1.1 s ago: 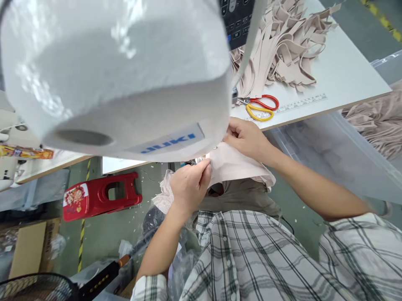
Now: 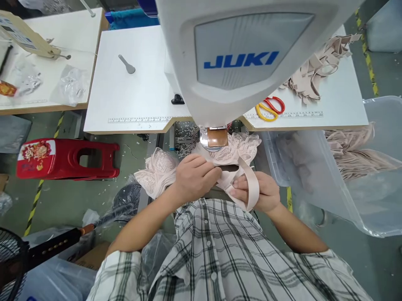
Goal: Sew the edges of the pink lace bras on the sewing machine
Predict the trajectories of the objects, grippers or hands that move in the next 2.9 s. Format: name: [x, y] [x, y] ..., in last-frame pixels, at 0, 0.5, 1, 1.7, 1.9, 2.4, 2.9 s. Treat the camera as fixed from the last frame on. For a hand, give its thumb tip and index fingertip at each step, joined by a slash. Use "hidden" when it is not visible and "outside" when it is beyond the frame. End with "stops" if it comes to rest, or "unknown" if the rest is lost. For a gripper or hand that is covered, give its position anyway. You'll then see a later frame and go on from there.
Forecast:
pink lace bra: [226, 181] [218, 205] [245, 205] [228, 187] [219, 194] [216, 197] [215, 182]
pink bra strap: hidden hidden hidden [276, 111] [249, 141] [239, 150] [229, 158]
left hand: [218, 169]/[214, 175] [189, 213]/[190, 217] [253, 209]/[235, 203] [218, 162]/[207, 176] [215, 162]/[211, 171] [222, 172]/[207, 183] [213, 165]/[208, 178]
right hand: [231, 189]/[230, 196] [253, 182]/[243, 175] unknown

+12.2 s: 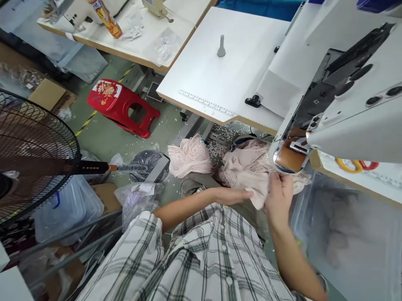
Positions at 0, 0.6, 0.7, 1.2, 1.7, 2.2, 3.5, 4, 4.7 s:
pink lace bra: [251, 184] [253, 167] [258, 170] [256, 167] [260, 168] [263, 170] [276, 179] [280, 181] [285, 157]
pink bra strap: [263, 181] [263, 185] [265, 184] [275, 181] hidden hidden [299, 193] [302, 190] [320, 164]
left hand: [262, 181]/[257, 192] [263, 188]/[252, 193] [265, 192]/[253, 195] [272, 175]/[261, 175] [270, 182]/[264, 183] [277, 188]/[264, 188] [291, 192]/[279, 193] [298, 185]/[282, 184] [274, 188]/[306, 165]
right hand: [272, 172]/[270, 173] [261, 190]/[263, 184] [259, 192]/[261, 191] [282, 189]/[275, 187] [271, 181]/[267, 184] [267, 187]/[265, 191] [287, 191]/[280, 192] [292, 187]/[282, 189] [312, 166]/[315, 175]

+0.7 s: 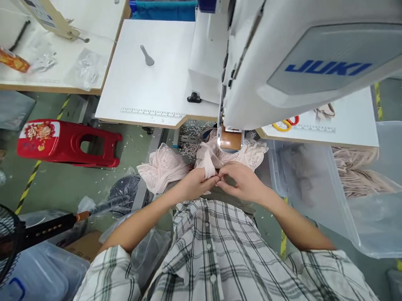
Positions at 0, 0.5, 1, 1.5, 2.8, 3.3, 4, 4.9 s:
pink lace bra: [210, 161] [206, 160] [211, 159] [214, 160] [226, 163] [228, 164] [221, 143] [222, 143]
pink bra strap: [220, 171] [225, 165] hidden hidden [246, 167] [247, 165] [247, 139] [255, 139]
left hand: [221, 179]/[214, 186] [217, 162]/[214, 165] [221, 169]/[220, 170] [227, 171]/[221, 175] [238, 170]/[233, 175] [241, 163]/[231, 166] [224, 173]/[234, 145] [225, 159]/[235, 143]
right hand: [218, 180]/[220, 179] [232, 170]/[227, 171] [223, 167]/[222, 170] [224, 172]/[223, 177] [238, 170]/[235, 172] [238, 166]/[234, 170] [243, 143]/[247, 149] [243, 136]/[235, 139]

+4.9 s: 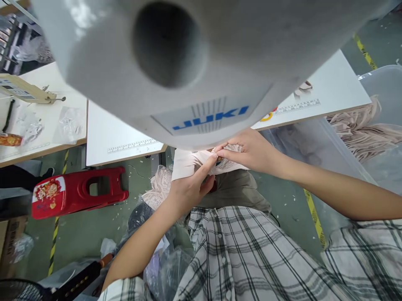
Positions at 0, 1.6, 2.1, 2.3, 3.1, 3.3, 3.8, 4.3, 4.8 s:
pink lace bra: [201, 162] [207, 165] [214, 164] [215, 164] [216, 170] [239, 181] [217, 178] [206, 173] [211, 174]
left hand: [210, 176]/[215, 157] [215, 170]/[209, 158] [216, 171]/[208, 153] [213, 172]/[207, 152] [239, 190]/[224, 168] [245, 211]/[240, 185] [218, 175]/[217, 191] [211, 179]/[214, 189] [218, 171]/[212, 185]

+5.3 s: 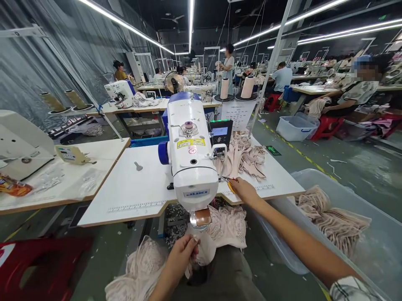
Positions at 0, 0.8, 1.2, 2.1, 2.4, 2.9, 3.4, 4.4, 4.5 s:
pink lace bra: [202, 247] [192, 240] [191, 242] [186, 237] [190, 236] [214, 235] [203, 247] [191, 225] [191, 225]
red and yellow handled scissors: [231, 207] [222, 256] [224, 257] [217, 253] [232, 205] [238, 186] [238, 186] hidden hidden
left hand: [200, 234]/[197, 249] [195, 237]/[195, 249] [191, 243]/[191, 251] [187, 235]/[188, 249] [189, 233]/[193, 242] [202, 240]/[197, 237] outside/[206, 244] [205, 237]/[200, 218] [205, 237]/[200, 218]

